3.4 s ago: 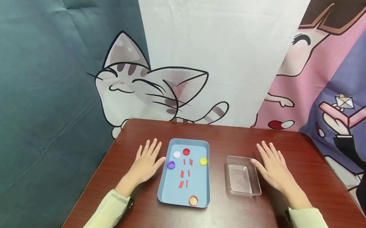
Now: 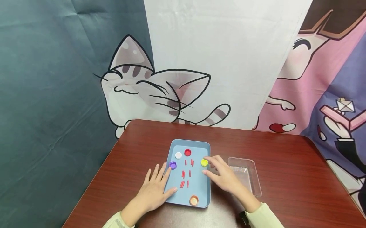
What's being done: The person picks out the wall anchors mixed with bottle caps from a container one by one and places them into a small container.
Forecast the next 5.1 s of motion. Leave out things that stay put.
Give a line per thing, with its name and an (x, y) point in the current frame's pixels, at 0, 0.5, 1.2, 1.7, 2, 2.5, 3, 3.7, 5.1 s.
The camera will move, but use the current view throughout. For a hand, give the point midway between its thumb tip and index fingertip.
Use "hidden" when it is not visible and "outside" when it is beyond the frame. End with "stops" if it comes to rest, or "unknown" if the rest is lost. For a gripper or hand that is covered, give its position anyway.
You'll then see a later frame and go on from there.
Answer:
red wall anchor: (190, 174) (190, 174) (190, 174) (190, 174) (190, 174) (190, 174) (190, 173) (190, 172) (209, 167)
right hand: (203, 166) (196, 170) (190, 172) (187, 175) (188, 175) (188, 175) (189, 175) (190, 175) (210, 169)

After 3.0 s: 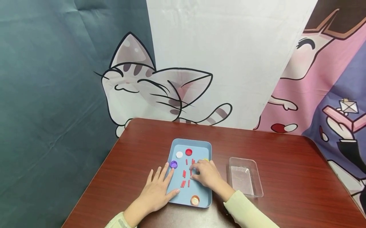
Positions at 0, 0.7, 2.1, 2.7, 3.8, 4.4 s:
red wall anchor: (191, 173) (191, 172) (210, 167) (229, 168) (241, 170) (237, 177)
right hand: (190, 175) (191, 175) (211, 170) (229, 171) (243, 173) (244, 170)

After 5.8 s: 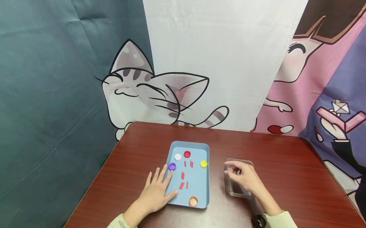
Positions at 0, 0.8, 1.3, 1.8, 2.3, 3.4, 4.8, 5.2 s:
right hand: (225, 170) (214, 175) (208, 176) (200, 177) (193, 179) (187, 186) (187, 188) (188, 185)

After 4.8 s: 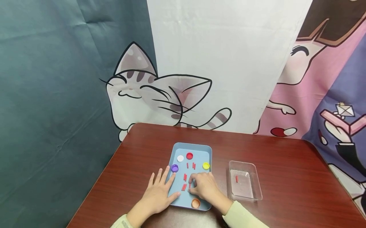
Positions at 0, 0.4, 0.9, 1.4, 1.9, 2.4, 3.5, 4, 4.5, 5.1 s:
red wall anchor: (189, 186) (190, 184) (191, 181) (196, 179) (202, 178) (210, 177) (227, 177) (232, 177) (239, 178) (244, 178)
right hand: (189, 189) (190, 186) (191, 186) (196, 183) (202, 181) (210, 180) (227, 180) (233, 180) (239, 181) (245, 182)

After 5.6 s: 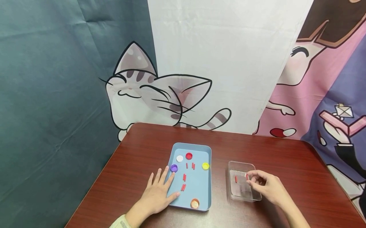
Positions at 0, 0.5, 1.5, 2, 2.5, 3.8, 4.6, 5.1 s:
red wall anchor: (248, 177) (247, 189) stops
right hand: (248, 181) (249, 180) (238, 178) (232, 177) (226, 176) (211, 176) (199, 177) (193, 178)

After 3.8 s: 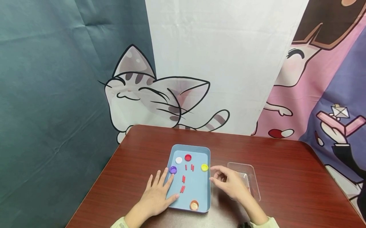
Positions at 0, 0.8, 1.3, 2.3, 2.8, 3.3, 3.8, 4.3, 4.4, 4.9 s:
right hand: (210, 177) (198, 178) (192, 179) (184, 178) stops

